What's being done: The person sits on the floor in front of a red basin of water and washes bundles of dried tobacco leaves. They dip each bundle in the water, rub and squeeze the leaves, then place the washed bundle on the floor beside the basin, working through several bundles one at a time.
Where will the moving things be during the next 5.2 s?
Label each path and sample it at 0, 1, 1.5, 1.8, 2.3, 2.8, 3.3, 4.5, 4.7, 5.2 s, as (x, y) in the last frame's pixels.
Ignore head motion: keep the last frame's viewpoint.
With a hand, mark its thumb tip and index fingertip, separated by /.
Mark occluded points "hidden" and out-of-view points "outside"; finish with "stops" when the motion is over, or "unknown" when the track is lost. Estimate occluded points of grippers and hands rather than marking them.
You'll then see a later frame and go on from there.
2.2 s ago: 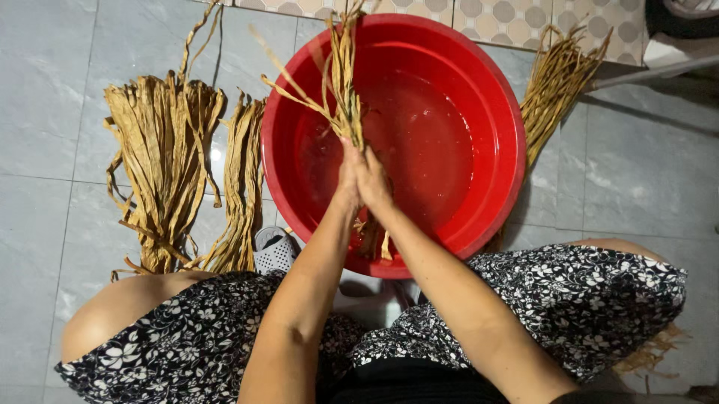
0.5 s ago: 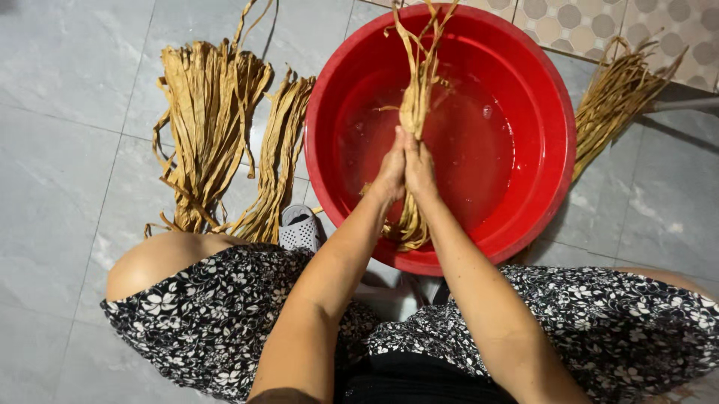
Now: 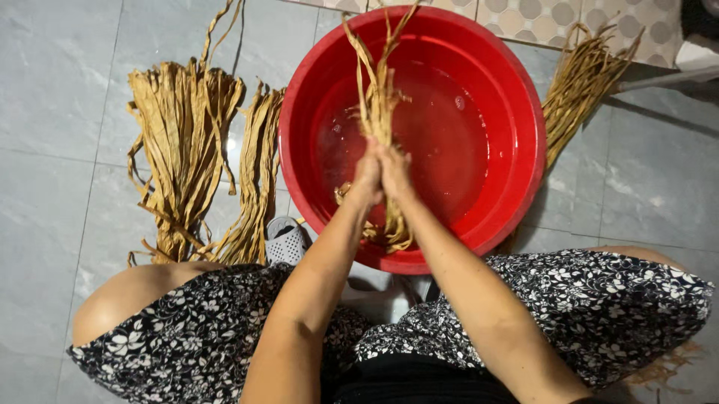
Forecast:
bundle of wet tan leaves: (380, 132) (421, 164) (392, 163) (386, 167) (421, 190) (427, 183) (369, 127) (378, 127) (387, 123) (392, 109)
left hand: (371, 136)/(400, 147) (402, 152)/(416, 164) (383, 144)/(403, 146) (381, 146)/(397, 151) (428, 186)/(423, 200) (424, 180)/(426, 200) (352, 77)/(369, 73) (383, 130)/(402, 135) (399, 125)/(401, 125) (371, 124)/(380, 114)
right hand: (390, 139)/(379, 142) (425, 119)/(411, 133) (384, 136)/(395, 119) (386, 135)/(383, 140) (428, 128)/(417, 139) (459, 120)/(446, 118) (390, 158)/(382, 136) (390, 129)/(388, 118) (409, 120)/(399, 123) (386, 134)/(377, 133)

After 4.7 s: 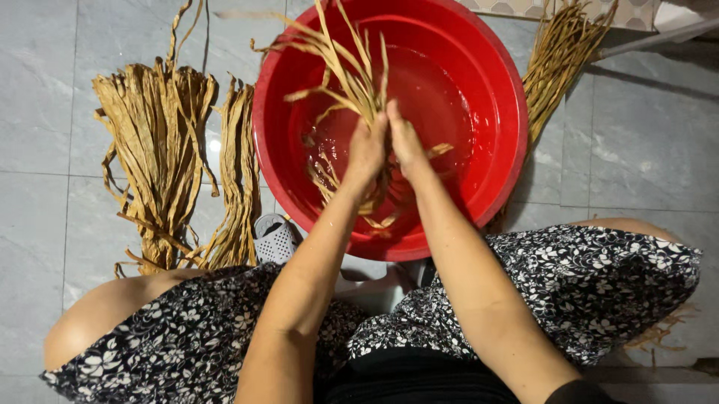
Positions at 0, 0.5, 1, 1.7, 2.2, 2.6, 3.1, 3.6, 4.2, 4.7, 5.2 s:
bundle of wet tan leaves: (368, 110) (372, 95) (355, 100) (359, 101) (375, 91) (342, 95) (338, 96) (370, 104) (362, 101) (375, 103) (361, 126)
left hand: (380, 111)/(382, 111) (352, 112)/(360, 101) (367, 120)/(392, 123) (383, 128)/(386, 116) (354, 116)/(351, 103) (336, 125)/(368, 132) (328, 122)/(356, 139) (364, 133)/(375, 133) (352, 131)/(372, 136) (356, 138)/(361, 132) (370, 176)/(360, 172)
right hand: (390, 104)/(381, 109) (368, 121)/(359, 121) (373, 115)/(374, 91) (390, 108)/(391, 90) (366, 131)/(357, 131) (355, 130)/(353, 128) (354, 134)/(350, 126) (380, 118)/(364, 120) (362, 137)/(357, 131) (385, 127)/(369, 132) (375, 171)/(367, 171)

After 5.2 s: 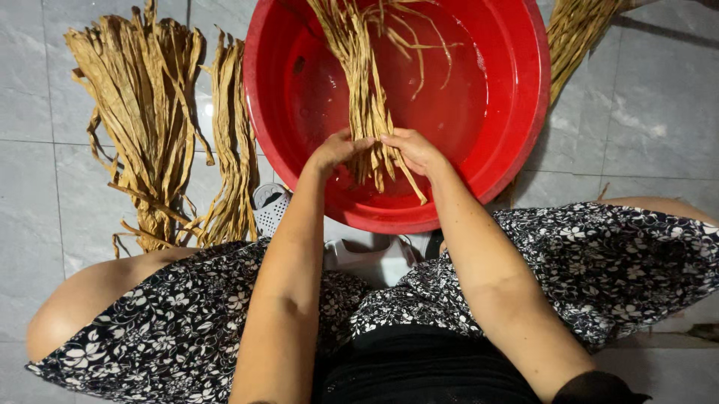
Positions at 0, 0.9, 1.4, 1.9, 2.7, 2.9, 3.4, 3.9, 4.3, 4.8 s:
bundle of wet tan leaves: (364, 88) (364, 91) (364, 88) (367, 92) (355, 86) (346, 83) (351, 86) (396, 66) (362, 112) (407, 80)
left hand: (373, 142)/(362, 138) (372, 141)/(368, 140) (376, 141)/(374, 136) (380, 155)/(377, 148) (372, 126)/(370, 130) (359, 121)/(363, 128) (365, 104)/(379, 126) (344, 126)/(336, 120) (366, 169)/(377, 155) (406, 112)/(414, 70)
right hand: (378, 137)/(370, 137) (377, 148)/(374, 150) (374, 154)/(376, 158) (382, 126)/(377, 127) (370, 145)/(372, 148) (370, 154)/(361, 161) (355, 158)/(355, 141) (411, 133)/(408, 136) (391, 179)/(391, 183) (435, 96)/(431, 92)

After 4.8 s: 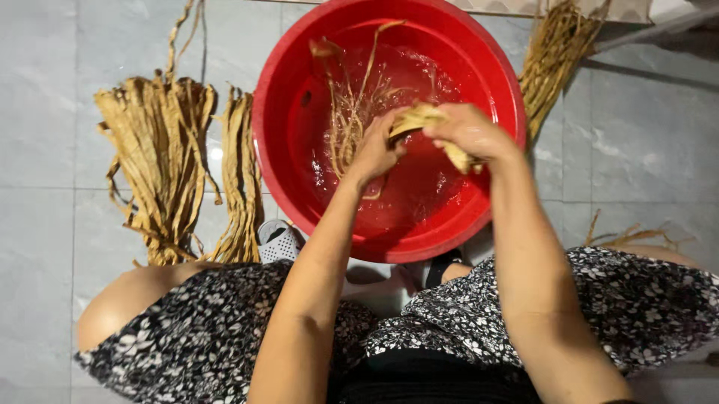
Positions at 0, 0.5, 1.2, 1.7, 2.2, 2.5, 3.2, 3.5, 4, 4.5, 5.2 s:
bundle of wet tan leaves: (399, 121) (419, 55) (384, 134) (439, 127) (500, 120) (530, 116) (544, 59) stops
slim bundle of dried tan leaves: (240, 180) (240, 180) (240, 180) (240, 180) (240, 180) (240, 180) (240, 180) (240, 180) (253, 195) (260, 188) (176, 137)
left hand: (400, 150)/(405, 112) (358, 133)/(325, 97) (360, 159)/(353, 151) (361, 152)/(356, 146) (362, 151)/(360, 147) (353, 157)/(350, 152) (354, 146)/(350, 138) (284, 116)/(283, 102) (265, 198)/(239, 201) (271, 202)/(251, 201) (195, 141)/(186, 139)
right hand: (426, 134)/(422, 131) (454, 92)/(452, 88) (420, 170)/(415, 166) unknown

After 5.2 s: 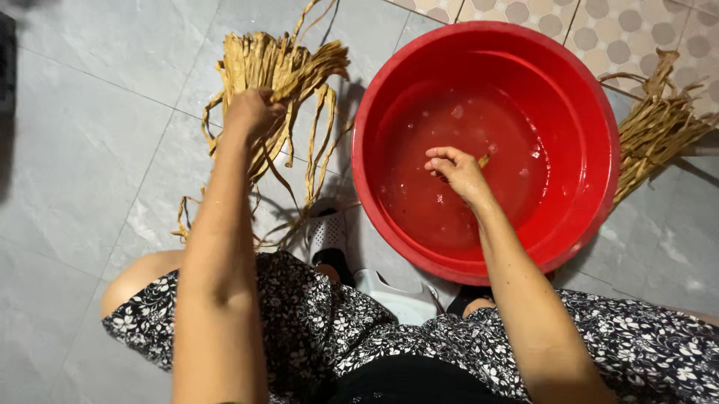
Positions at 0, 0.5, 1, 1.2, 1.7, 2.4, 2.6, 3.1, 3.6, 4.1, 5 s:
slim bundle of dried tan leaves: (275, 95) (316, 120) (379, 111) (449, 56) (463, 119) (450, 131) (444, 137) (465, 142) (465, 141) (471, 139) (439, 130)
left hand: (284, 105)/(277, 101) (322, 131)/(328, 115) (399, 131)/(424, 82) (430, 118)/(453, 93) (381, 186)/(381, 172) (436, 206)/(422, 191) (424, 203)/(416, 201) (437, 191)/(426, 191) (430, 176)/(431, 180) (446, 175)/(459, 181) (416, 153)/(429, 172)
right hand: (433, 161)/(428, 153) (391, 162)/(446, 93) (405, 154)/(410, 139) (432, 142)/(436, 134) (460, 171)/(481, 167) (425, 193)/(426, 188) (430, 189)/(428, 187) (436, 201)/(443, 185) (440, 187)/(435, 192) (449, 171)/(434, 174) (423, 169)/(419, 170)

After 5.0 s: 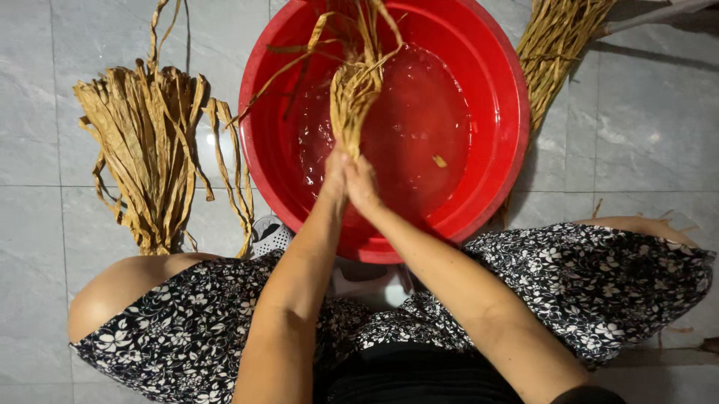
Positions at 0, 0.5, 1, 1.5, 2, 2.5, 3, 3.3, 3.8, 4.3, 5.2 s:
slim bundle of dried tan leaves: (353, 101) (354, 97) (358, 100) (370, 114) (386, 112) (361, 105) (356, 103) (382, 101) (375, 96) (361, 102) (394, 109)
left hand: (343, 129)/(363, 143) (338, 129)/(360, 146) (337, 126)/(361, 141) (364, 163)/(361, 162) (397, 187)/(393, 164) (331, 117)/(359, 120) (333, 110)/(366, 121) (362, 117)/(387, 125) (360, 115)/(388, 123) (346, 112)/(373, 121) (405, 158)/(396, 152)
right hand: (355, 145)/(353, 144) (352, 143)/(350, 141) (348, 143)/(346, 138) (370, 158)/(369, 164) (375, 138)/(376, 135) (357, 133)/(356, 129) (357, 122)/(350, 119) (369, 118)/(361, 117) (372, 115)/(362, 122) (360, 116)/(349, 124) (407, 115)/(395, 114)

